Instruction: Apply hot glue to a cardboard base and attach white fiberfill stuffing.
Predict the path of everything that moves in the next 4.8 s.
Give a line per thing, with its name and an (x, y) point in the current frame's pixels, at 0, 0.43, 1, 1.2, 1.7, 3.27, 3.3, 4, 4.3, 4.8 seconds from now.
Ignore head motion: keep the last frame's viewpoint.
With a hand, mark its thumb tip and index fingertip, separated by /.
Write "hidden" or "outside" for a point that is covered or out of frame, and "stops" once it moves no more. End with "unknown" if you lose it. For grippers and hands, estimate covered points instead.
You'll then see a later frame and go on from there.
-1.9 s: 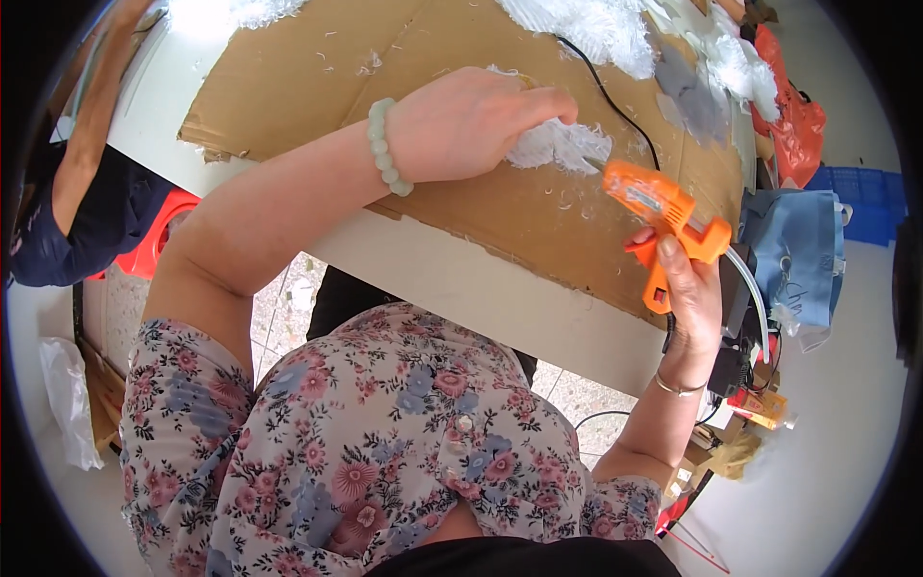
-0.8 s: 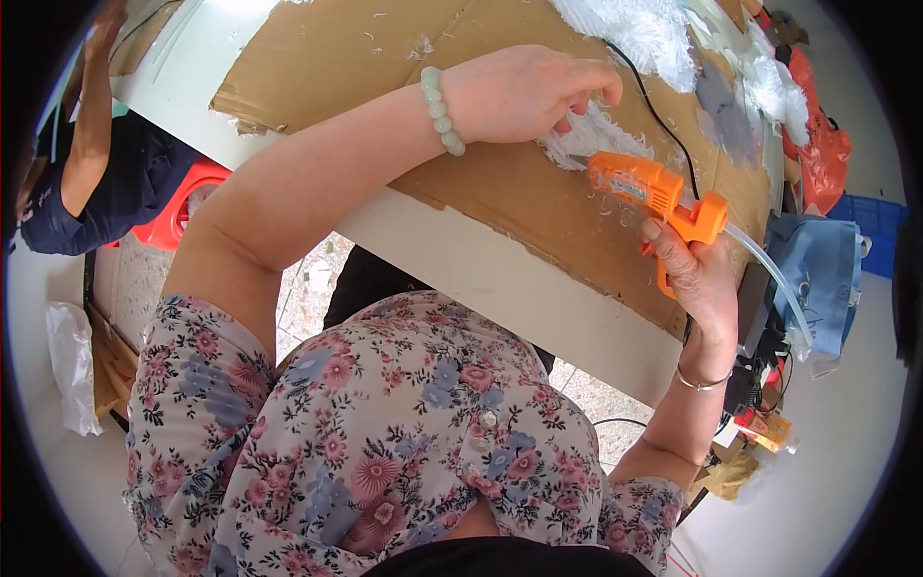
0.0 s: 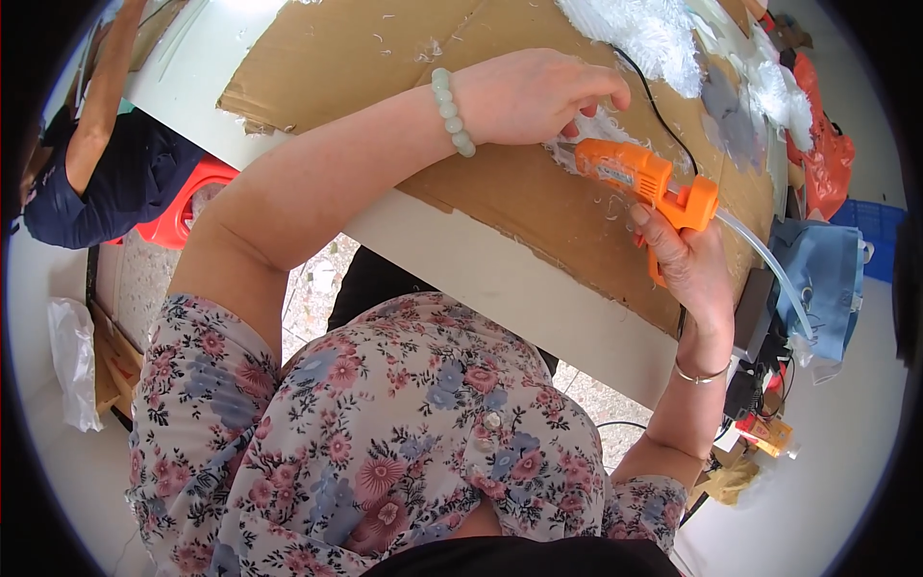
orange hot glue gun: (648, 177) (639, 162) (637, 131) (632, 119) (636, 120) (701, 198) (705, 206) (686, 205) stops
white fuzzy wing-shaped piece: (591, 138) (579, 127) (579, 127) (579, 127) (579, 127) (579, 127) (579, 127) (614, 151) stops
left hand: (574, 97)/(614, 107) (590, 42)/(610, 33) (575, 23)/(594, 9) (573, 23)/(595, 9) (568, 20)/(585, 9) (598, 64)/(615, 57) (600, 79)/(614, 70) (576, 156)/(571, 146) (574, 166)/(587, 151) (583, 137)/(591, 129)
right hand: (633, 213)/(643, 211) (626, 196)/(634, 197) (621, 162)/(629, 164) (619, 148)/(626, 151) (623, 152)/(629, 144) (698, 230)/(682, 220) (699, 239)/(683, 227) (677, 237)/(667, 220) (679, 230)/(669, 215) (672, 237)/(664, 222)

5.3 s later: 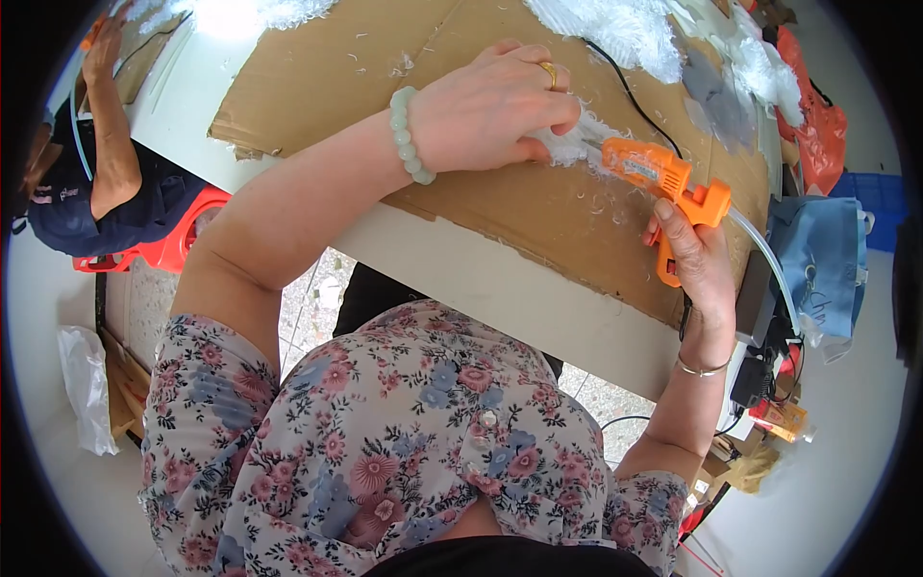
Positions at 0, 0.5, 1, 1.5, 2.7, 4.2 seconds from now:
orange hot glue gun: (669, 176) (646, 179) (647, 174) (639, 157) (623, 130) (640, 105)
white fuzzy wing-shaped piece: (580, 137) (573, 132) (560, 119) (546, 113) (554, 122) (564, 122)
left hand: (539, 147)/(549, 127) (542, 126)/(550, 111) (510, 120)/(511, 97) (520, 65)/(509, 52) (514, 76)/(523, 86) (503, 44)/(507, 50)
right hand: (662, 203)/(654, 192) (635, 213)/(636, 214) (643, 204)/(637, 199) (634, 185)/(626, 189) (617, 159)/(612, 155) (618, 131)/(614, 127)

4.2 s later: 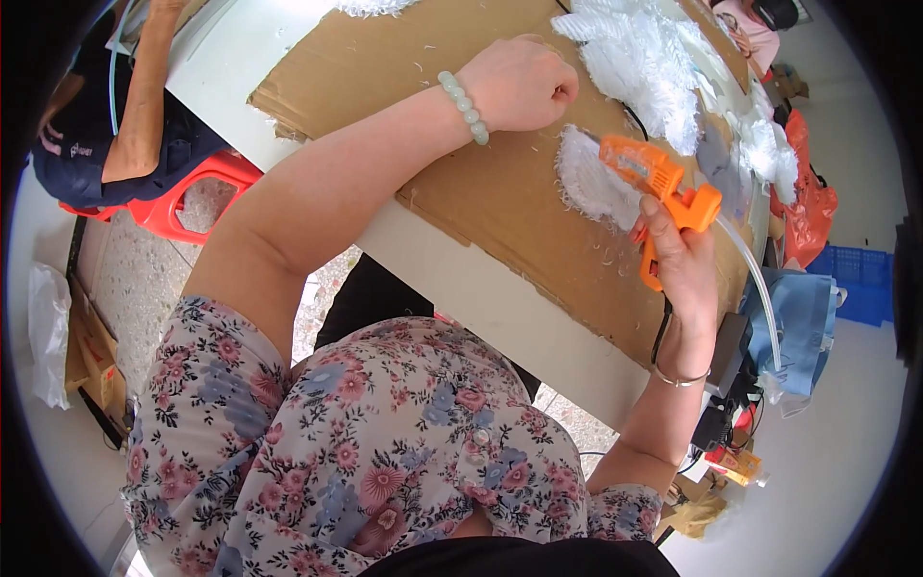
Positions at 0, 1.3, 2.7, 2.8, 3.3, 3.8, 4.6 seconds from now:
orange hot glue gun: (665, 177) (708, 270) (697, 273) (694, 274) (685, 265) (678, 255) (702, 270)
white fuzzy wing-shaped piece: (596, 179) (625, 204) stops
left hand: (556, 94)/(557, 99) (596, 219)/(599, 205) (600, 209)/(589, 199) (600, 209)/(590, 199) (597, 204)/(586, 199) (594, 202)/(585, 200) (599, 201)/(602, 195)
right hand: (643, 198)/(637, 191) (697, 291)/(691, 272) (684, 294)/(680, 283) (682, 296)/(678, 285) (670, 290)/(665, 275) (664, 279)/(660, 273) (691, 288)/(683, 278)

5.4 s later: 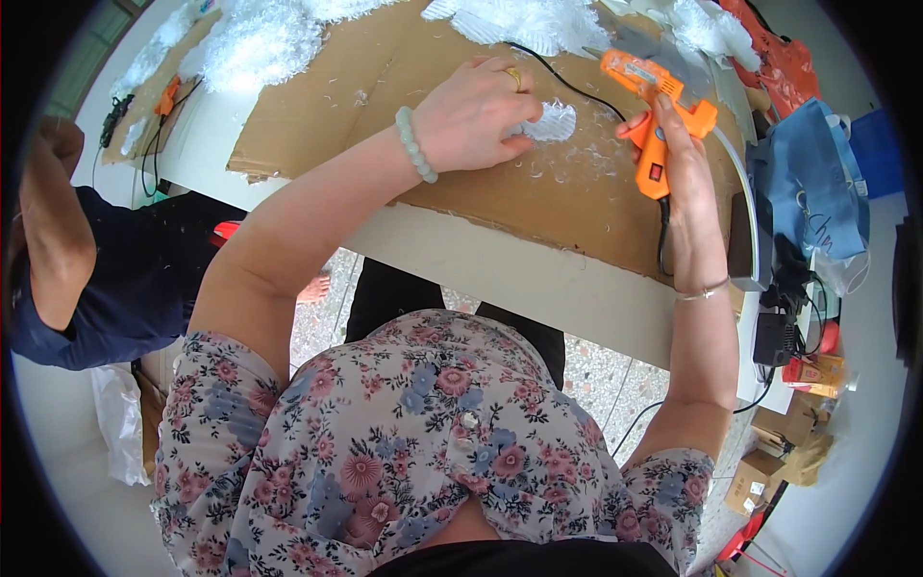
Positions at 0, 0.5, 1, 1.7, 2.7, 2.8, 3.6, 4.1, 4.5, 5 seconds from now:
orange hot glue gun: (662, 94) (639, 103) (686, 93) (758, 76) (676, 120) (683, 125) (839, 98) (703, 86) (671, 120) (669, 110)
white fuzzy wing-shaped piece: (538, 120) (536, 117) (529, 109) (517, 119) stops
left hand: (520, 137)/(526, 119) (519, 126)/(516, 124) (517, 96)/(520, 94) (478, 21)/(480, 54) (508, 50)/(514, 54) (511, 48)/(517, 54) (477, 33)/(486, 29) (493, 43)/(511, 38) (487, 42)/(506, 24) (518, 78)/(523, 67)
right hand: (665, 96)/(637, 95) (640, 104)/(615, 107) (693, 98)/(662, 99) (765, 72)/(746, 63) (688, 129)/(663, 129) (689, 129)/(664, 131) unknown

